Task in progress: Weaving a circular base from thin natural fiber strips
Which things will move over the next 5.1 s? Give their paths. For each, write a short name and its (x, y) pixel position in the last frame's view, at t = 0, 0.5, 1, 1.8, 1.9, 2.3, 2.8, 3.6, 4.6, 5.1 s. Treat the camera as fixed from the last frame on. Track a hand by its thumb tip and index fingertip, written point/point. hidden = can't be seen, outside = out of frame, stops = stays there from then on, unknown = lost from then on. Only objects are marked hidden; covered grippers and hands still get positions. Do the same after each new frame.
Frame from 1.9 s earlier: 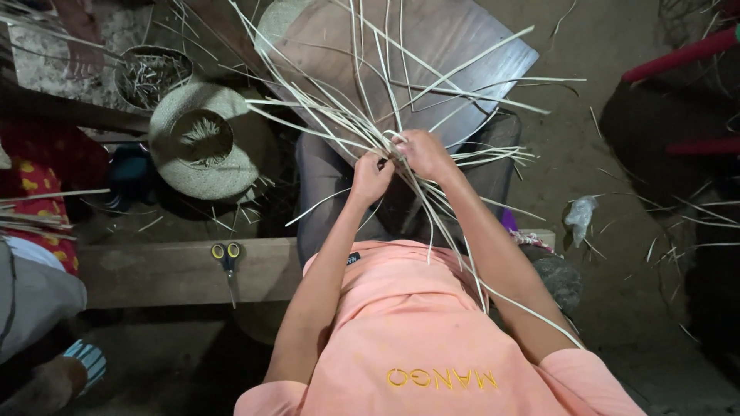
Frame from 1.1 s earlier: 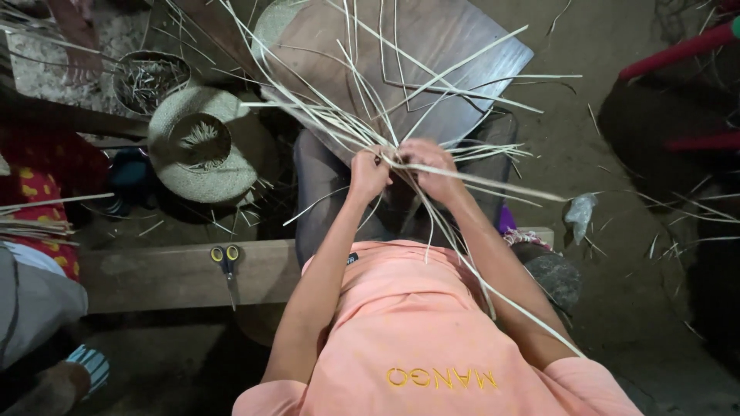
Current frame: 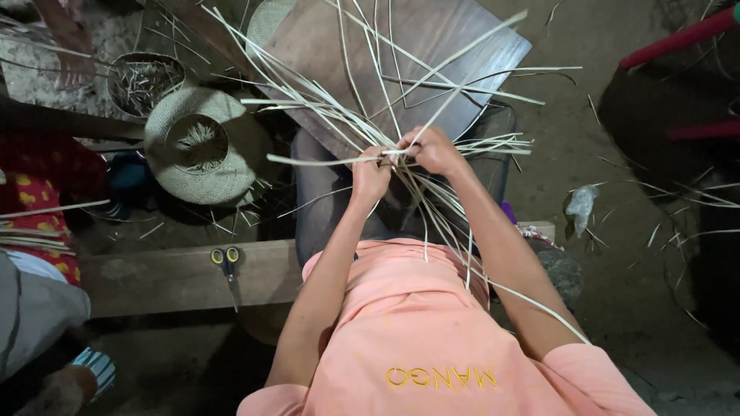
right hand: (404, 149)/(397, 151) (404, 149)/(404, 153) (400, 157)/(394, 155) (397, 150)/(394, 148) (400, 149)/(394, 146) (393, 143)/(383, 140) (401, 166)/(399, 160) (404, 153)/(407, 149) (399, 153)/(409, 149) (385, 138)/(378, 136)

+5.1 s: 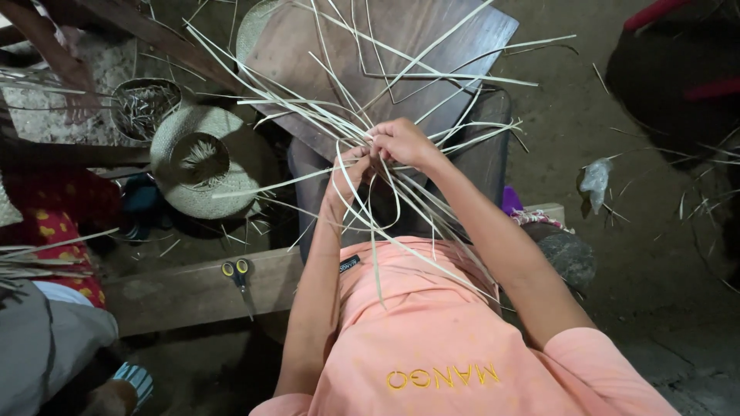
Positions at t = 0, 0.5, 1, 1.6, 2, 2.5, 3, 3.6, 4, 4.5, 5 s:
left hand: (380, 156)/(381, 158) (377, 156)/(375, 162) (365, 154)/(365, 157) (366, 157)/(368, 150) (369, 157)/(371, 143) (370, 139)/(376, 155) (371, 141)/(374, 158) (381, 153)/(377, 161) (377, 153)/(376, 160) (379, 151)/(380, 153) (381, 152)/(380, 149)
right hand: (372, 141)/(366, 139) (365, 113)/(347, 109) (358, 146)/(359, 144) (351, 158)/(352, 158) (350, 162)/(351, 163) (366, 117)/(365, 110) (381, 98)/(381, 91) (377, 101)/(376, 96) (377, 102)/(374, 82) (384, 173)/(393, 146) (394, 163)/(391, 149)

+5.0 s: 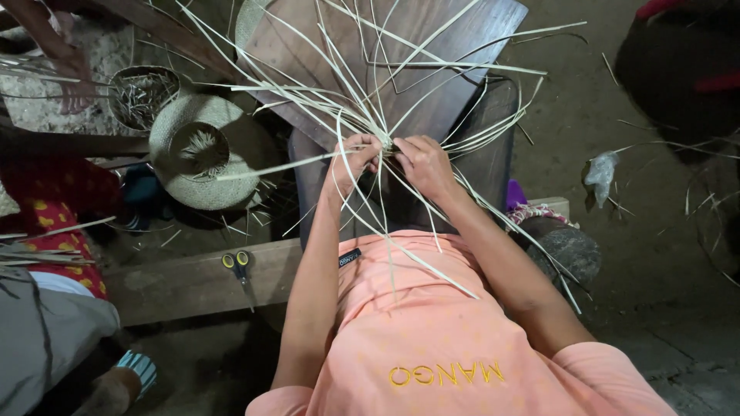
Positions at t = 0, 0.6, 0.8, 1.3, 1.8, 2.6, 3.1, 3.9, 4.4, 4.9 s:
right hand: (396, 155)/(393, 141) (396, 153)/(391, 139) (395, 153)/(391, 140) (399, 149)/(389, 143) (394, 149)/(392, 145) (396, 151)/(390, 142) (396, 151)/(390, 143) (397, 151)/(391, 142) (381, 143)/(379, 126) (390, 161)/(388, 161)

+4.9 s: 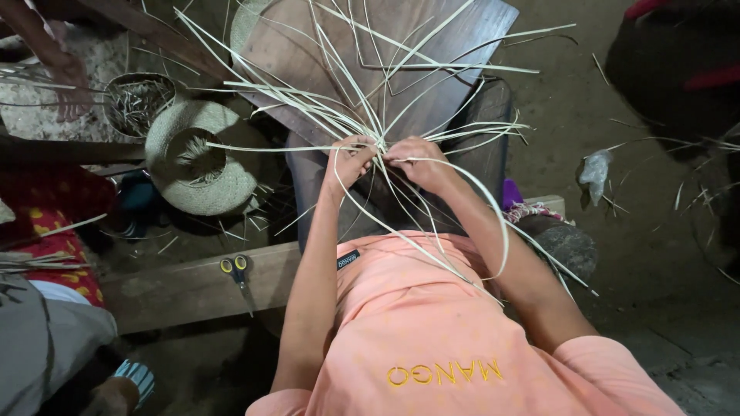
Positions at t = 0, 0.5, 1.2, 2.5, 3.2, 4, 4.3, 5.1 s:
left hand: (377, 149)/(376, 143) (376, 149)/(376, 144) (377, 148)/(379, 148) (283, 77)/(261, 95) (389, 154)/(391, 145) (365, 139)/(365, 138) (358, 163)/(347, 167) (368, 158)/(372, 158)
right hand: (385, 161)/(384, 161) (393, 162)/(385, 160) (354, 127)/(359, 130) (377, 160)/(383, 155) (371, 104)/(372, 98) (375, 139)/(377, 137) (378, 146)/(380, 140) (399, 131)/(398, 124)

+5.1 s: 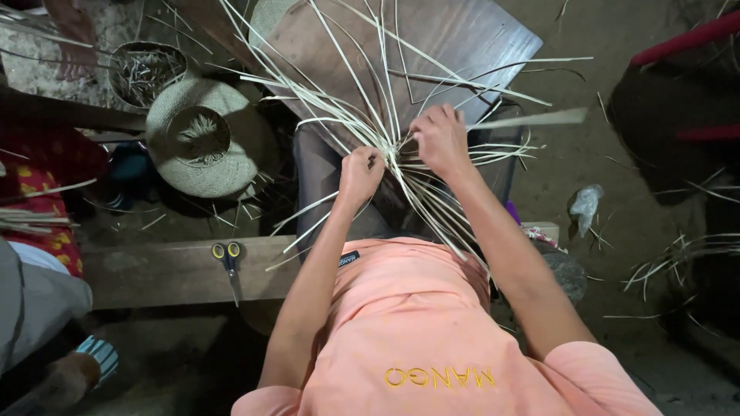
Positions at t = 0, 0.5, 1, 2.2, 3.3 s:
right hand: (414, 137)/(414, 130) (392, 140)/(388, 134) (390, 154)/(392, 153) (399, 159)/(393, 160) (388, 144)/(397, 143)

